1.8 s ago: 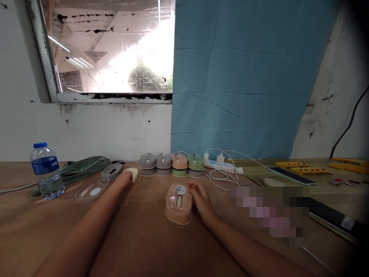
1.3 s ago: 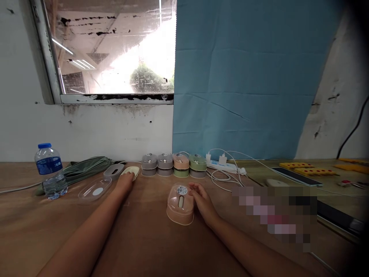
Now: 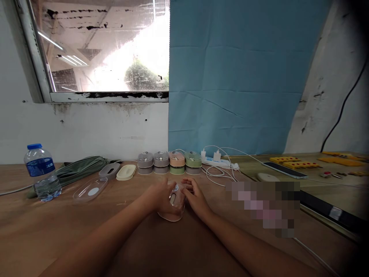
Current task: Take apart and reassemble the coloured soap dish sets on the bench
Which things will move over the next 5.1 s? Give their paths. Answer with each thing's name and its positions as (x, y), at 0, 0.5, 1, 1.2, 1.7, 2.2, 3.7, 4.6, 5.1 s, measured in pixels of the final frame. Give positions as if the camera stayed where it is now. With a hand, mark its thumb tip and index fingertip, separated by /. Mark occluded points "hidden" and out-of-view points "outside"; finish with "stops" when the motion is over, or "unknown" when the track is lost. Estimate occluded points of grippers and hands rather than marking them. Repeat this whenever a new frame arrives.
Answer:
clear soap dish lid: (174, 194) (166, 187) (154, 188) (154, 184) (155, 183) (159, 182) (96, 187) stops
pink soap dish shell: (171, 207) (164, 198) (166, 206) stops
left hand: (182, 212)/(174, 190) (162, 202)/(169, 178) (153, 189)/(159, 188) (143, 182)/(151, 174) (159, 185)/(154, 177) (158, 192)/(160, 188) (100, 189)/(102, 186) stops
right hand: (183, 188)/(183, 180) (177, 190)/(179, 180) (177, 199)/(176, 186) (177, 199)/(176, 188) stops

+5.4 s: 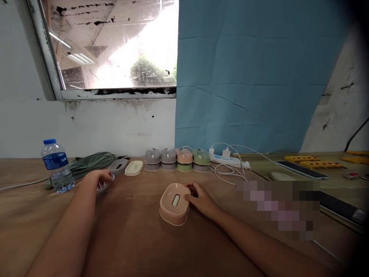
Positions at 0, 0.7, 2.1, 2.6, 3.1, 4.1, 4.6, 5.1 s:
pink soap dish shell: (175, 203) (175, 203) (175, 203) (175, 203) (181, 201) (171, 193) (172, 192) (168, 191)
left hand: (110, 186)/(110, 183) (110, 190)/(111, 186) (119, 181)/(113, 180) (153, 180)/(148, 176) unknown
right hand: (186, 196)/(185, 187) (186, 196)/(185, 187) (186, 196)/(184, 188) (186, 196)/(184, 188) (186, 195)/(185, 187) (185, 188)/(182, 178) (185, 194)/(182, 183) (186, 194)/(184, 186)

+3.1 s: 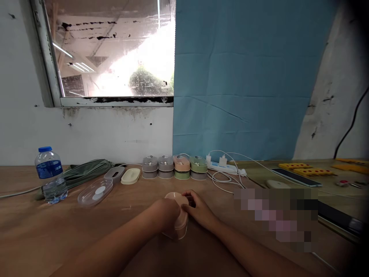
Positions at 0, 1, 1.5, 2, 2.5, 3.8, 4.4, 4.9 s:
pink soap dish shell: (179, 211) (168, 203) (168, 202) (165, 201) (164, 201) (165, 200) (162, 191) (144, 173)
right hand: (184, 205)/(182, 196) (183, 197)/(179, 187) (182, 204)/(179, 192) (183, 204)/(181, 195) (183, 204)/(182, 197) (182, 206)/(181, 197) (179, 214)/(177, 200) (179, 214)/(178, 202)

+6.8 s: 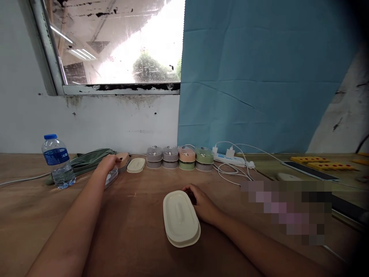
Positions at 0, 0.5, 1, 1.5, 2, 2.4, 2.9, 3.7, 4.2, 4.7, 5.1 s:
cream soap dish tray: (181, 219) (182, 218) (182, 218) (182, 217) (189, 222) (198, 210) (149, 148) (138, 162) (140, 162) (134, 163) (134, 163)
left hand: (117, 165)/(120, 163) (125, 163)/(125, 163) (124, 163)/(126, 163) (122, 164)/(125, 164) (173, 168)/(161, 174) (212, 241)/(197, 223) (155, 161)/(152, 162) (138, 170)/(138, 167) (137, 169)/(141, 162) (159, 161)/(156, 150) (154, 163)/(150, 155)
right hand: (182, 203)/(182, 194) (183, 203)/(182, 193) (183, 203)/(182, 194) (183, 202)/(182, 194) (184, 198)/(181, 190) (192, 190)/(188, 186) (196, 186)/(191, 178) (190, 193)/(191, 191) stops

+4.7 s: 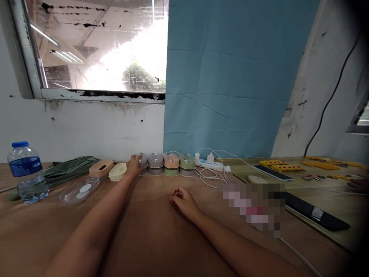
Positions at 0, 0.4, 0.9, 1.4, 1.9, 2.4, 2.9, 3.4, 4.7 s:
clear soap dish lid: (141, 157) (137, 161) (156, 195) (154, 201) (139, 187) (141, 188) (118, 176) (79, 187) (81, 187)
grey soap dish shell: (142, 163) (138, 167) (154, 206) (152, 212) stops
left hand: (144, 167)/(142, 156) (139, 170)/(135, 162) (143, 217)/(148, 198) (143, 204)/(146, 195) (126, 184)/(126, 183) (132, 199)/(136, 199) (113, 191)/(119, 187) (76, 197)/(80, 194) (80, 199)/(84, 195)
right hand: (173, 197)/(173, 195) (173, 197)/(174, 195) (176, 193)/(174, 187) (174, 198)/(170, 188) (173, 200)/(169, 190) stops

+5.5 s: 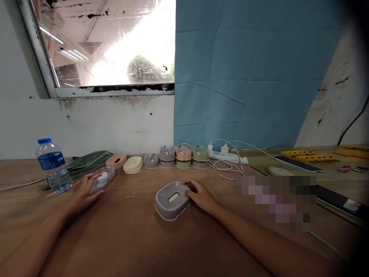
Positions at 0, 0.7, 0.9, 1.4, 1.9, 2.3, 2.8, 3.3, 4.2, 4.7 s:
grey soap dish shell: (172, 200) (172, 201) (169, 199) (166, 193) (156, 185) (153, 184) (149, 183) (148, 179) (133, 169) (122, 152)
cream soap dish tray: hidden hidden hidden (167, 201) (167, 211) stops
left hand: (103, 188)/(104, 176) (165, 220)/(174, 207) (162, 218)/(168, 204) (155, 202)/(159, 192) (146, 188)/(148, 183) (143, 183)/(145, 179) (135, 181)/(137, 178) (146, 188)/(142, 177) (132, 186)/(141, 180) (123, 159)/(124, 158)
right hand: (188, 192)/(182, 184) (185, 192)/(180, 186) (183, 188)/(179, 185) (184, 187)/(179, 178) (182, 196)/(176, 183) (182, 201)/(175, 191) (182, 202)/(176, 193) stops

